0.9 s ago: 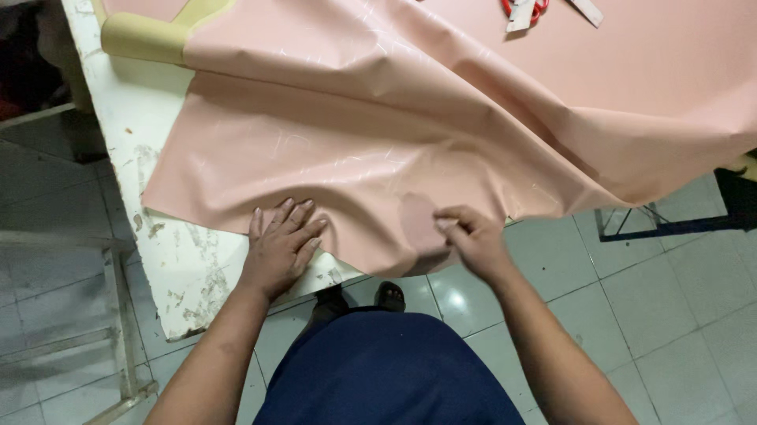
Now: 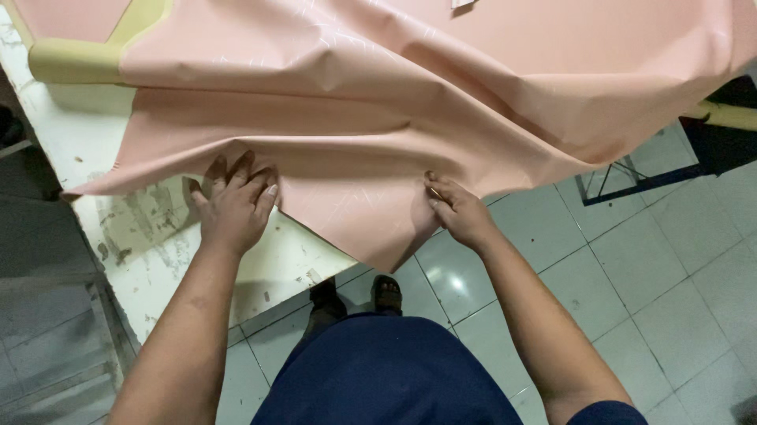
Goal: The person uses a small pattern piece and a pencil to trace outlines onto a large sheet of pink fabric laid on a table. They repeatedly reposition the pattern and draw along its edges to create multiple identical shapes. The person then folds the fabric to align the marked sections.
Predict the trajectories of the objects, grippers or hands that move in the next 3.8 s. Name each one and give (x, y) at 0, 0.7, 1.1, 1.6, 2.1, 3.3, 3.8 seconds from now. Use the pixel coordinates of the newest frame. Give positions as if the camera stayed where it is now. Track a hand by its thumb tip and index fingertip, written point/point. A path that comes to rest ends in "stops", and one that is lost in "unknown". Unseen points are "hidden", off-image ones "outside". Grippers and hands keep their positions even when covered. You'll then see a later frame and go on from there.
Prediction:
large pink fabric sheet: (384, 106) (386, 103) (382, 102) (360, 109) (345, 125) (336, 115) (331, 110)
left hand: (275, 187)/(270, 166) (285, 191)/(265, 156) (287, 195)/(267, 159) (291, 235)/(273, 205) (308, 288)/(301, 268) (265, 266)/(251, 244) (222, 260)/(199, 240)
right hand: (429, 199)/(425, 178) (412, 238)/(401, 226) (398, 259)/(384, 238) (357, 260)/(343, 237) (380, 273)/(366, 257) (375, 253)/(373, 246) (439, 213)/(437, 218)

